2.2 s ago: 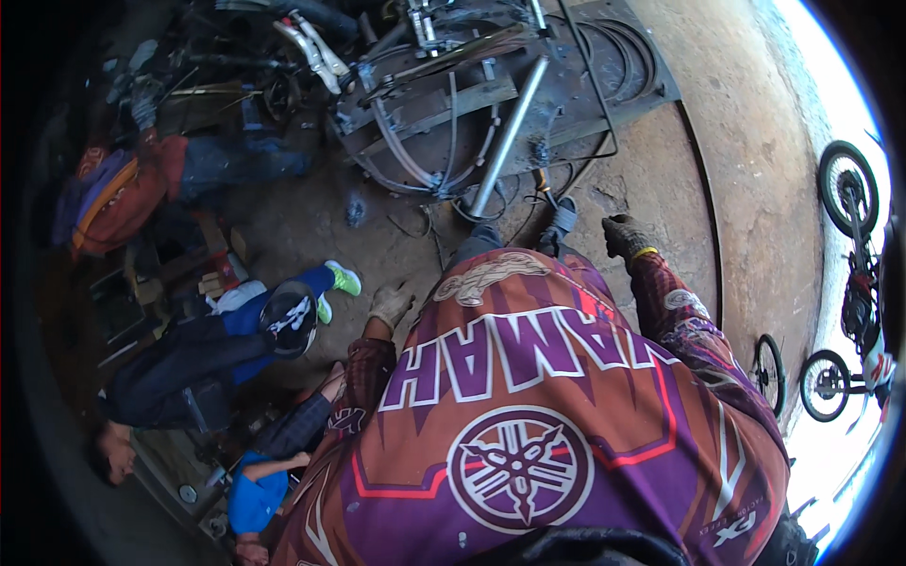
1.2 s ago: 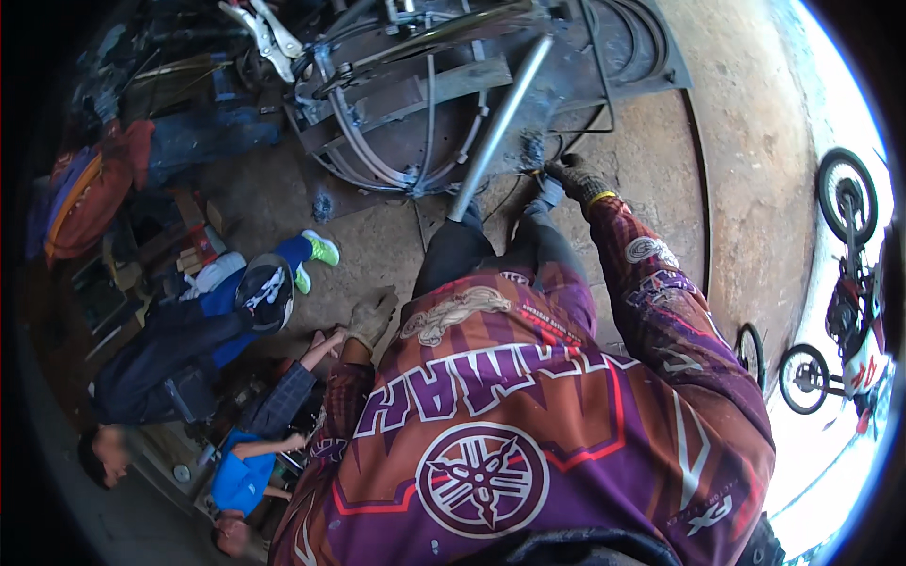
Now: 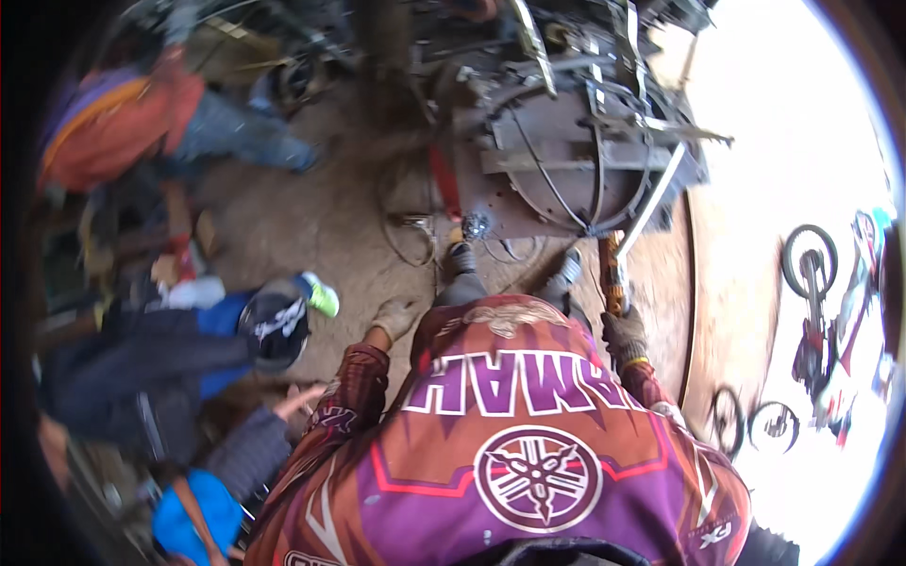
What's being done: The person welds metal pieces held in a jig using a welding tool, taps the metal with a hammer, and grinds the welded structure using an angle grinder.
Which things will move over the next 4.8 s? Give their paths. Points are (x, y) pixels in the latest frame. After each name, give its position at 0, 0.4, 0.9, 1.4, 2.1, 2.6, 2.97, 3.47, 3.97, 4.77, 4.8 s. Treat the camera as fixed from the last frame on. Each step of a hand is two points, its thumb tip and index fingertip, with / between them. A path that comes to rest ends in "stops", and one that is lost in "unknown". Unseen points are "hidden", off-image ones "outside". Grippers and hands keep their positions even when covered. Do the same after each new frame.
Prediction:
orange angle grinder with yellow disc: (613, 269) (614, 320) (626, 341) (637, 376) (420, 144) (403, 109) (386, 122) (380, 157) (411, 167) (433, 174) (434, 174)
left hand: (420, 306)/(419, 303) (385, 287)/(382, 280) (394, 292)/(393, 288) (404, 277)/(407, 268) (389, 221)/(423, 182) (364, 178)/(416, 132) (342, 180)/(386, 144) (355, 201)/(389, 156) (366, 230)/(392, 166) (375, 236)/(402, 191) (376, 236)/(402, 191)
right hand: (604, 314)/(613, 312) (564, 366)/(577, 365) (570, 379)/(574, 368) (542, 406)/(561, 398) (364, 251)/(402, 240) (325, 198)/(374, 152) (312, 175)/(355, 151) (337, 168)/(406, 148) (361, 165)/(412, 153) (383, 163)/(439, 159) (384, 163)/(439, 160)

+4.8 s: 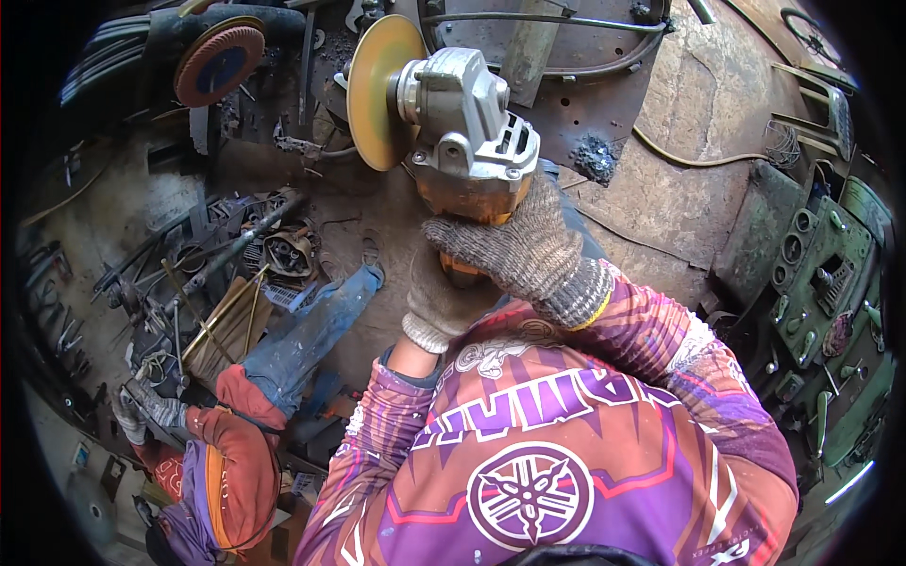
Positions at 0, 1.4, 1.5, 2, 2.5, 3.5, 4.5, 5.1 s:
orange angle grinder with yellow disc: (471, 173) (477, 165) (476, 165) (475, 169) (487, 172) (481, 161) (477, 171) (478, 154)
left hand: (511, 278)/(474, 221) (510, 273)/(472, 217) (510, 272)/(470, 216) (509, 276)/(465, 215) (516, 275)/(469, 214) (511, 271)/(463, 204) (507, 275)/(457, 215) (506, 268)/(456, 207)

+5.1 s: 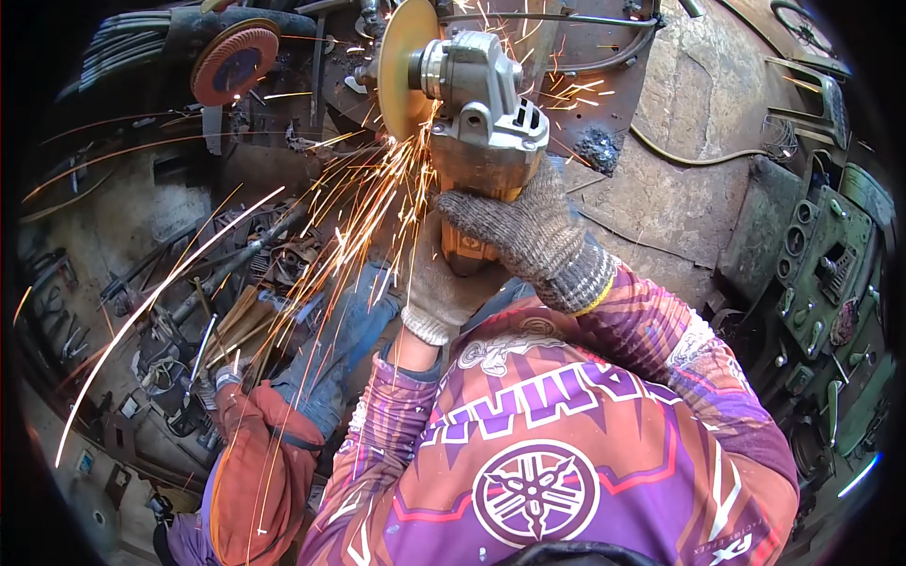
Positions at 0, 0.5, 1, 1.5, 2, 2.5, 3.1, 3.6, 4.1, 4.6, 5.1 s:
orange angle grinder with yellow disc: (483, 153) (482, 150) (483, 151) (481, 146) (484, 148) (479, 160) (485, 156) (481, 144) (464, 173) (440, 187) (473, 223)
left hand: (513, 264)/(463, 206) (516, 263)/(467, 204) (519, 263)/(469, 206) (506, 260)/(454, 203) (508, 259)/(463, 207) (511, 260)/(463, 208) (518, 265)/(466, 208) (515, 261)/(467, 203) (500, 284)/(452, 232) (467, 287)/(437, 255) (461, 321)/(462, 293)
right hand: (435, 213)/(465, 144) (433, 214)/(463, 144) (436, 212)/(465, 143) (430, 204)/(460, 139) (434, 203)/(460, 142) (431, 221)/(460, 145) (445, 212)/(465, 147) (436, 208)/(462, 146) (419, 229)/(448, 147) (391, 251)/(414, 171) (432, 301)/(442, 239)

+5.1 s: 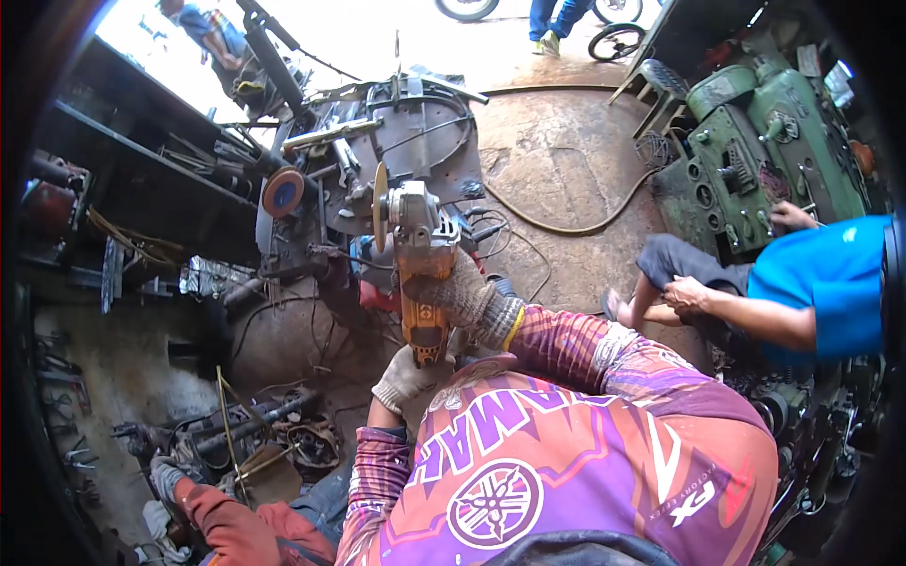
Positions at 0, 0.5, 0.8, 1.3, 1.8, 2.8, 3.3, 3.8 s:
orange angle grinder with yellow disc: (423, 262) (431, 271) (435, 288) (488, 254) (537, 198) (455, 175) (425, 168) (432, 172)
left hand: (451, 366)/(446, 349) (454, 372)/(447, 363) (452, 377)/(442, 367) (496, 345)/(481, 341) (554, 277)/(532, 278) (512, 195)/(513, 200) (478, 171)/(479, 178) (461, 169)/(460, 182)
right hand: (406, 293)/(402, 256) (417, 299)/(408, 273) (426, 311)/(415, 287) (498, 266)/(479, 252) (546, 185)/(522, 189) (595, 141)/(600, 145) (597, 124)/(601, 132) (598, 121)/(600, 124)

